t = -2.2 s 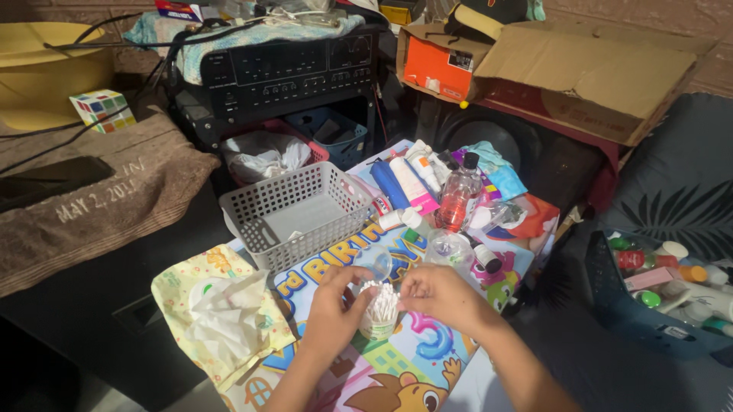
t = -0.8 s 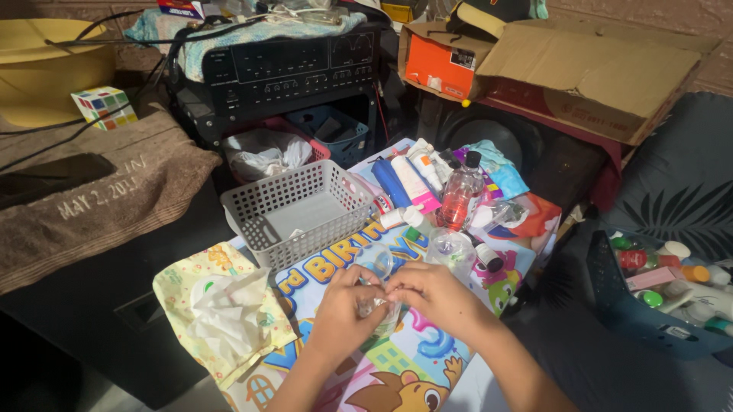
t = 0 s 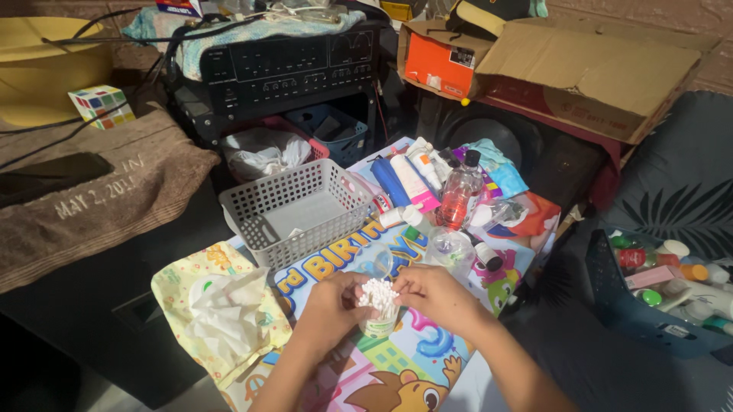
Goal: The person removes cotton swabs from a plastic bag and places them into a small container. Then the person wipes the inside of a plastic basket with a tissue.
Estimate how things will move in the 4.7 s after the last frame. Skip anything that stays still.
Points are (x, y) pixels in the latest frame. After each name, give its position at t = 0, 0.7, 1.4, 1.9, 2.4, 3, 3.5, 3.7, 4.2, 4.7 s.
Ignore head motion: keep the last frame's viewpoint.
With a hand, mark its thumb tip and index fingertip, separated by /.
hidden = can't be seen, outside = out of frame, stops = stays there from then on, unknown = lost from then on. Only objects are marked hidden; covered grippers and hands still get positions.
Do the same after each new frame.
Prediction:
right hand: (397, 301)/(399, 293) (389, 303)/(393, 299) (392, 297)/(389, 292) (397, 298)/(399, 289) (399, 295)/(400, 292) (392, 308)/(403, 309) (393, 308)/(398, 310) (392, 311)/(403, 316) (406, 276)/(398, 272) (390, 276)/(385, 268)

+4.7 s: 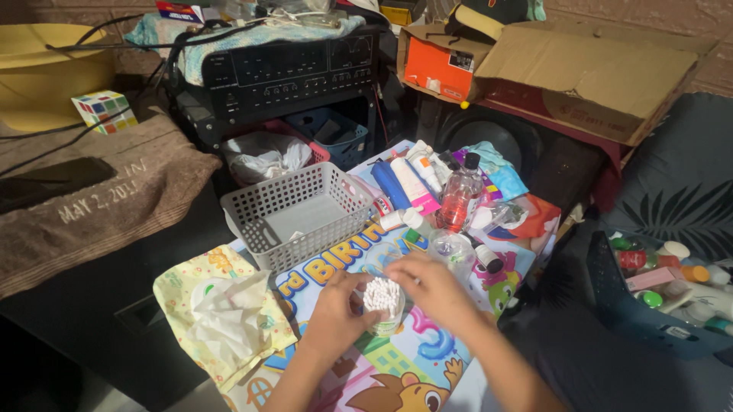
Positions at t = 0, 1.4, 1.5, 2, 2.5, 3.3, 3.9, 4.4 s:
small cotton swab container with green label: (384, 317) (384, 316) (385, 314) (385, 309) (382, 309) (383, 297) (386, 294) (380, 296)
bunch of white cotton swabs: (381, 295) (382, 294) (383, 294) (382, 291) (381, 291) (385, 283) (387, 279) (380, 282)
clear round lid: (384, 263) (384, 271) (386, 278) (384, 283) (383, 285) (390, 272) (387, 271) (380, 275)
left hand: (383, 316)/(371, 278) (388, 315)/(363, 281) (389, 313)/(365, 286) (384, 309)/(363, 282) (382, 317)/(359, 284) (393, 311)/(368, 271) (388, 309)/(362, 267) (393, 315)/(355, 257)
right hand: (391, 277)/(386, 269) (406, 276)/(397, 261) (403, 286)/(399, 268) (399, 300)/(390, 280) (398, 308)/(394, 289) (399, 281)/(398, 261) (388, 295)/(395, 271) (392, 311)/(387, 279)

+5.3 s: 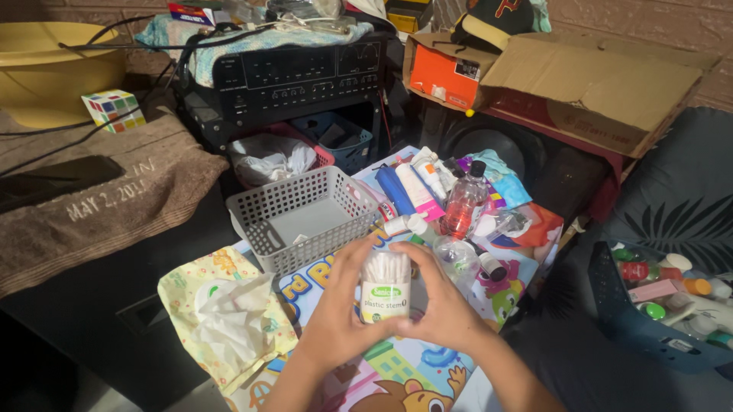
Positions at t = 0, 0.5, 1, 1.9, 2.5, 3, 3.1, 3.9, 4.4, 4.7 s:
small cotton swab container with green label: (385, 295) (387, 299) (387, 303) (402, 279) (393, 295) (399, 283) (397, 284) (390, 298) (409, 304) (424, 296)
bunch of white cotton swabs: (387, 270) (389, 273) (388, 275) (405, 268) (395, 282) (399, 276) (397, 277) (392, 284) (411, 291) (425, 285)
clear round lid: (387, 255) (389, 258) (388, 262) (404, 239) (392, 255) (400, 246) (397, 248) (393, 278) (412, 286) (426, 280)
left hand: (407, 326)/(373, 239) (410, 342)/(377, 249) (411, 343)/(379, 253) (374, 282)/(404, 264) (414, 343)/(377, 245) (402, 331)/(376, 245) (402, 315)/(378, 244) (398, 321)/(384, 274) (418, 323)/(401, 286) (432, 315)/(407, 278)
right hand: (390, 326)/(396, 248) (390, 332)/(397, 249) (391, 337)/(397, 252) (388, 321)/(417, 224) (389, 335)/(401, 246) (395, 314)/(411, 240) (392, 312)/(406, 240) (387, 311)/(384, 260) (452, 272)/(451, 254) (456, 266)/(456, 264)

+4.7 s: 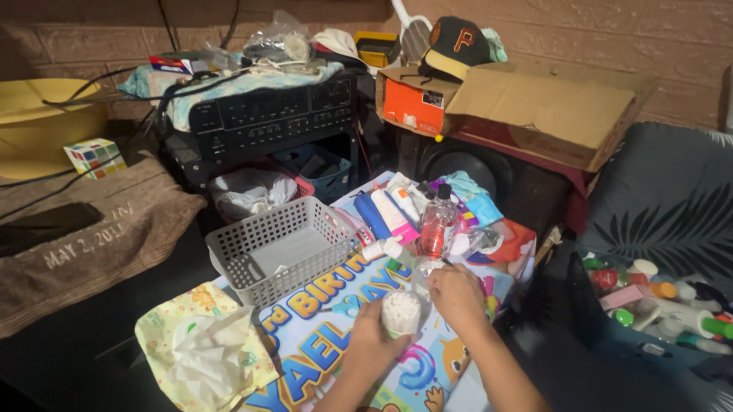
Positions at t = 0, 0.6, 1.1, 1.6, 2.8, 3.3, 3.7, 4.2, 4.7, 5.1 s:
small cotton swab container with green label: (400, 319) (412, 295) (413, 304) (414, 313) stops
bunch of white cotton swabs: (401, 308) hidden hidden (413, 298) stops
clear round lid: (401, 303) hidden hidden (414, 293) stops
empty clear plastic jar: (432, 274) (448, 274) (435, 295) stops
white tissue wipe: (212, 356) (212, 356) (220, 323) (340, 345) (402, 290) (417, 257) (311, 244) (209, 297) (229, 300) (304, 206)
gray perforated plastic basket: (282, 251) (282, 251) (282, 251) (282, 251) (286, 250) (343, 243) (312, 293) (301, 275) (301, 271) (307, 326)
left hand: (411, 338)/(387, 302) (331, 316)/(331, 297) (232, 321)/(244, 312) (346, 311)/(348, 306) (287, 276)/(285, 260) (326, 280)/(319, 270) (313, 298)/(326, 293) (294, 299)/(310, 290) (295, 299)/(311, 295) (307, 318)/(322, 314)
right hand: (434, 288)/(433, 286) (409, 291)/(404, 273) (380, 308)/(376, 300) (352, 338)/(352, 308) (413, 276)/(411, 246) (443, 243)/(439, 228) (381, 230)/(385, 207) (311, 309)/(311, 264) (316, 320)/(317, 276) (356, 203)/(352, 192)

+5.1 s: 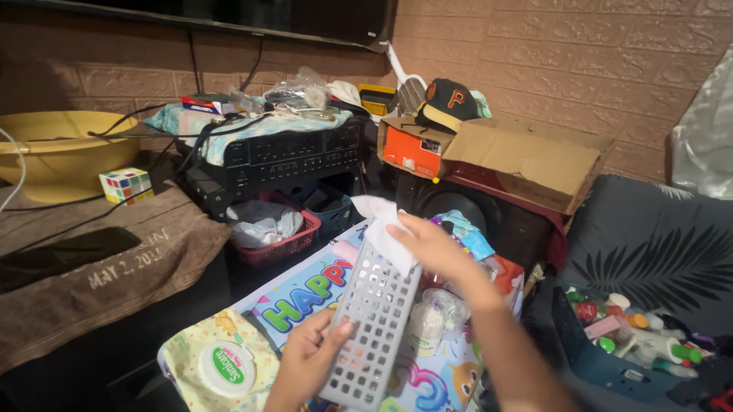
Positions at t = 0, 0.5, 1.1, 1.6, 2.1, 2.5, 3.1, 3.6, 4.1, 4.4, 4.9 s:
white tissue wipe: (384, 229) (398, 237) (417, 230) (365, 271) (362, 269) (366, 260) (366, 299) (390, 288) (375, 296) (378, 299) (425, 286)
gray perforated plastic basket: (372, 320) (391, 312) (374, 318) (364, 315) (362, 319) (361, 320) (369, 314) (378, 342) (395, 341) (392, 342) (386, 342)
left hand: (345, 327)/(356, 325) (341, 314)/(346, 319) (340, 313)/(334, 310) (317, 305)/(332, 310) (315, 305)/(333, 312) (304, 302)/(321, 315) (307, 304)/(324, 320) (318, 306)/(326, 327) (334, 313)/(336, 341) (337, 316)/(342, 336) (312, 315)/(325, 330)
right hand: (388, 231)/(381, 222) (393, 235)/(387, 230) (418, 229)/(415, 216) (383, 287)/(362, 271) (369, 284)/(353, 266) (391, 267)/(376, 257) (397, 318)/(378, 307) (412, 304)/(404, 289) (387, 314)/(386, 306) (384, 315)/(387, 300) (430, 294)/(420, 280)

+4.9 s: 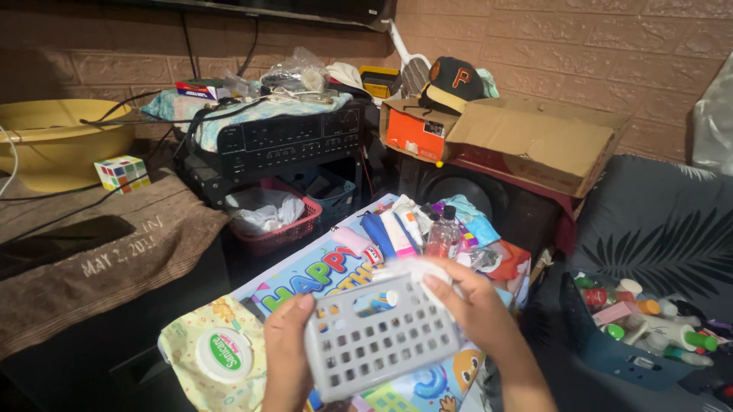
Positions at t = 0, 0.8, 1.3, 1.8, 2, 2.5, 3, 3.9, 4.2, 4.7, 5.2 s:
white tissue wipe: (421, 272) (433, 275) (354, 310) (345, 334) (412, 282) (444, 288) (399, 309) (333, 328) (402, 313) (342, 342) (333, 338)
gray perforated plastic basket: (381, 330) (356, 351) (368, 358) (410, 369) (393, 347) (393, 346) (376, 347) (415, 360) (376, 347) (386, 340) (389, 330)
left hand: (306, 303)/(319, 318) (337, 300)/(324, 320) (319, 295)/(318, 317) (336, 307)/(346, 317) (315, 292)/(333, 315) (296, 287)/(321, 306) (291, 283)/(311, 305) (328, 306)/(342, 313) (293, 292)/(318, 305) (298, 289)/(308, 318) (296, 289)/(308, 312)
right hand: (427, 281)/(417, 266) (446, 270)/(437, 258) (384, 316)/(376, 301) (379, 332)/(368, 319) (432, 286)/(421, 273) (480, 273)/(479, 250) (407, 329)/(405, 305) (358, 345)/(357, 336) (405, 316)/(412, 310) (365, 362)/(359, 344) (364, 363)/(353, 348)

